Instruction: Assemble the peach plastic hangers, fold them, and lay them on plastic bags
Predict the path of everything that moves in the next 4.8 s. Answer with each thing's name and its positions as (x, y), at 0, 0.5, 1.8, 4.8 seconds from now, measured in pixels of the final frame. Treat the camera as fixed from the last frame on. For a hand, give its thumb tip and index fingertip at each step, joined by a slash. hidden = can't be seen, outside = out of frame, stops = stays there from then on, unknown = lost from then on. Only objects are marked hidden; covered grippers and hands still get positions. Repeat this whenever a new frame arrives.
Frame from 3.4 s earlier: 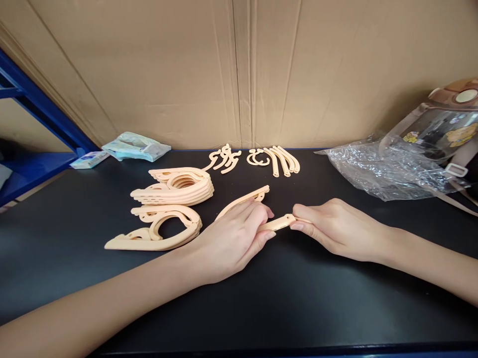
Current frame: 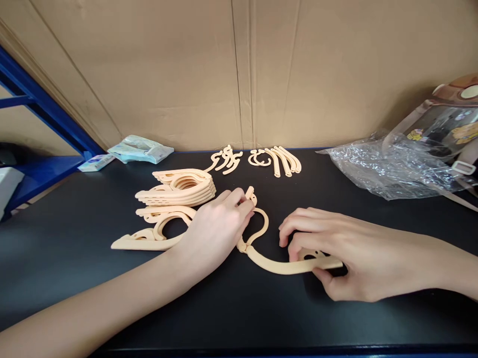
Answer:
folding peach plastic hanger: (260, 249) (292, 234) (286, 254) (160, 229)
left hand: (247, 210)/(248, 213) (258, 227)/(274, 221) (267, 270)/(283, 229) (178, 191)/(167, 194)
right hand: (327, 266)/(310, 276) (308, 205)/(304, 216) (300, 204)/(291, 203) (297, 211)/(289, 211)

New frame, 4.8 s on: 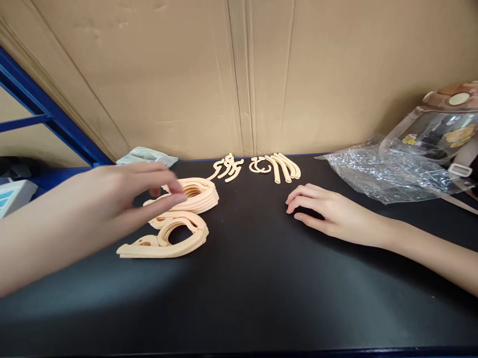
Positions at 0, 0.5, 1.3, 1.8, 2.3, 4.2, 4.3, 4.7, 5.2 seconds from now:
small notched peach hanger end piece: (235, 171) (239, 176) (245, 183) (252, 188) (265, 189) (288, 238) (287, 238) (276, 227) (275, 211)
left hand: (186, 201)/(174, 203) (243, 180)/(231, 180) (240, 184)/(234, 183) (255, 187)/(241, 186) (268, 204)/(264, 187) unknown
right hand: (297, 216)/(290, 217) (298, 215)/(290, 216) (299, 216)/(290, 218) (299, 216)/(289, 218) (298, 216)/(287, 216) (292, 246)/(279, 241) (291, 248)/(279, 241) (287, 246)/(276, 234) (297, 182)/(290, 177)

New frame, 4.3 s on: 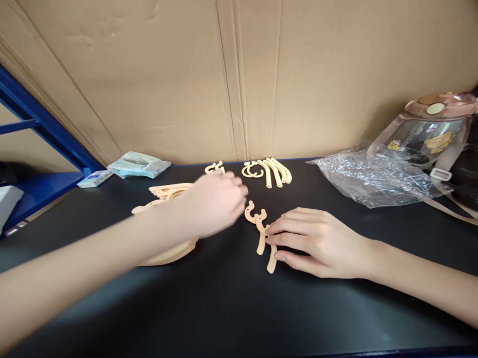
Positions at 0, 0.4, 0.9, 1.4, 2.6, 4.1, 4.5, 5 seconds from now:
peach hanger hook: (253, 171) (253, 171) (253, 171) (253, 171) (253, 171) (259, 178) (276, 209) (269, 218)
long peach hanger arm: (284, 169) (284, 169) (284, 169) (291, 169) (286, 216) (274, 209) stops
long peach hanger arm: (279, 170) (279, 170) (279, 170) (284, 168) (285, 207) (273, 200) stops
small notched peach hanger end piece: (258, 223) (257, 223) (255, 214) (248, 206) (267, 219) (264, 223) stops
small notched peach hanger end piece: (272, 245) (263, 234) (263, 219) (256, 214) (272, 233) (268, 237) stops
left hand: (247, 209)/(243, 214) (252, 235)/(257, 219) (262, 249)/(268, 234) (244, 231)/(256, 227) (253, 240)/(270, 241) (241, 216)/(234, 177) (250, 220)/(256, 211) (270, 246)/(269, 244)
right hand: (277, 254)/(266, 247) (274, 252)/(265, 239) (286, 188)/(280, 182) (289, 175)/(297, 174) (301, 214)/(302, 210) (276, 186)/(276, 192) (290, 205)/(289, 208) (269, 232)/(268, 239)

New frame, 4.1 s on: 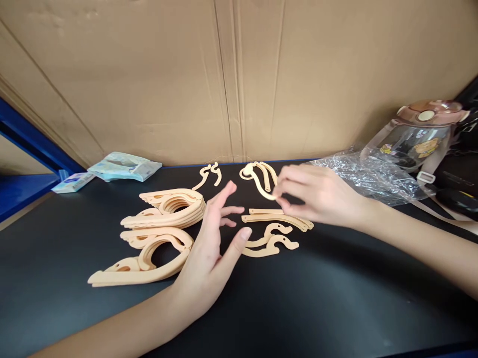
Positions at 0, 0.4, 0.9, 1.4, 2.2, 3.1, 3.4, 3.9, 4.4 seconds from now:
peach hanger hook: (259, 184) (278, 217) (274, 227) (307, 193) (317, 182) (301, 216) (302, 216) (293, 216) (295, 223)
long peach hanger arm: (276, 218) (276, 218) (276, 218) (276, 218) (276, 216) (281, 255) (277, 256) (275, 253) (273, 261)
left hand: (245, 227)/(237, 187) (254, 231)/(261, 222) (276, 259)/(276, 258) (245, 223)/(253, 218) (252, 223)/(252, 232) (271, 264)/(272, 277) (264, 263)/(268, 269) (276, 261)/(270, 260) (280, 264)/(278, 260)
right hand: (279, 194)/(279, 199) (295, 214)/(292, 216) (277, 246)/(274, 252) (296, 209)/(304, 216) (304, 198)/(314, 203) (302, 226)/(303, 241) (297, 232)/(304, 244) (294, 234)/(294, 241) (293, 244)/(294, 248)

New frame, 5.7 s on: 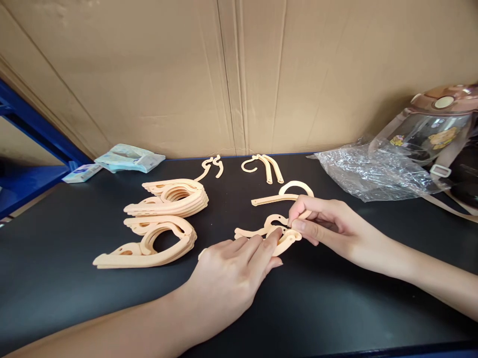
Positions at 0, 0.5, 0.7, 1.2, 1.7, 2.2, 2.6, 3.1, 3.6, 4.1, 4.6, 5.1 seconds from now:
peach hanger hook: (302, 204) (294, 212) (256, 197) (240, 189) (252, 201) (254, 202) (262, 210) (258, 205) (266, 213) (263, 208) (265, 211) (270, 216)
long peach hanger arm: (276, 249) (263, 260) (252, 246) (221, 267) (225, 272) (224, 275) (230, 281) (234, 271) (231, 281) (237, 271) (246, 252) (251, 250)
long peach hanger arm: (279, 198) (279, 198) (279, 198) (281, 197) (297, 206) (291, 236) (289, 242) (286, 248) (290, 243) (287, 248) (284, 248) (295, 237)
left hand: (279, 258)/(278, 238) (267, 261)/(283, 241) (266, 248)/(276, 227) (255, 213)/(265, 211) (267, 224)/(279, 226) (266, 221)/(280, 229) (271, 236)/(285, 243) (271, 232)/(283, 239) (274, 238)/(286, 243) (274, 242)/(285, 248) (272, 245)/(275, 269) (272, 252)/(277, 278)
right hand: (289, 223)/(298, 237) (290, 239)/(282, 230) (303, 197)/(296, 186) (314, 198)/(290, 206) (302, 214)/(294, 213) (288, 244)/(286, 237) (289, 243)/(294, 243) (287, 255)/(287, 250) (289, 249)/(290, 244) (289, 255)/(281, 248) (290, 255)/(281, 253) (289, 249)/(290, 238)

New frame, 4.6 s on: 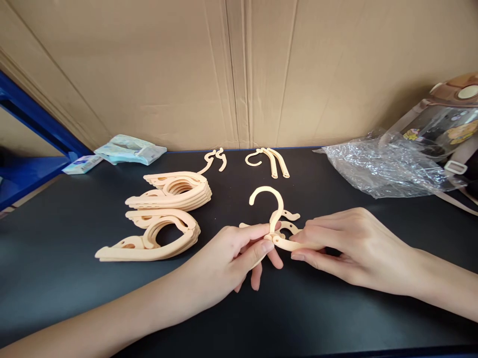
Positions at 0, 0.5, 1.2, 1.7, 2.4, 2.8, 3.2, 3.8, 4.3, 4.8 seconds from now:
peach hanger hook: (273, 205) (278, 211) (290, 204) (291, 193) stops
long peach hanger arm: (254, 248) (258, 246) (290, 260) (290, 217) (292, 205) (287, 201) (287, 201) (290, 205) (292, 208) (291, 209)
long peach hanger arm: (294, 245) (306, 233) (290, 188) (289, 184) (290, 184) (285, 181) stops
small notched peach hanger end piece: (285, 215) (285, 215) (285, 215) (285, 215) (285, 215) (285, 215) (285, 215) (286, 223) (289, 225) (271, 219)
small notched peach hanger end piece: (284, 227) (284, 227) (284, 227) (284, 227) (284, 227) (284, 227) (284, 227) (284, 227) (279, 252) (272, 261)
left hand: (280, 240)/(282, 265) (280, 248)/(284, 275) (289, 275)/(292, 259) (254, 216)/(261, 207) (250, 204)/(249, 212) (239, 160)/(228, 167) (246, 167)/(248, 160) (261, 248)/(268, 247) (277, 274)/(293, 246) (261, 237)/(270, 237)
right hand: (299, 251)/(289, 249) (298, 245)/(298, 234) (304, 208)/(313, 215) (301, 196)/(292, 186) (302, 190)/(288, 186) (303, 189)/(290, 188) (297, 209)/(281, 206) (296, 213)/(286, 212) (296, 219)/(291, 214) (294, 225)/(288, 215)

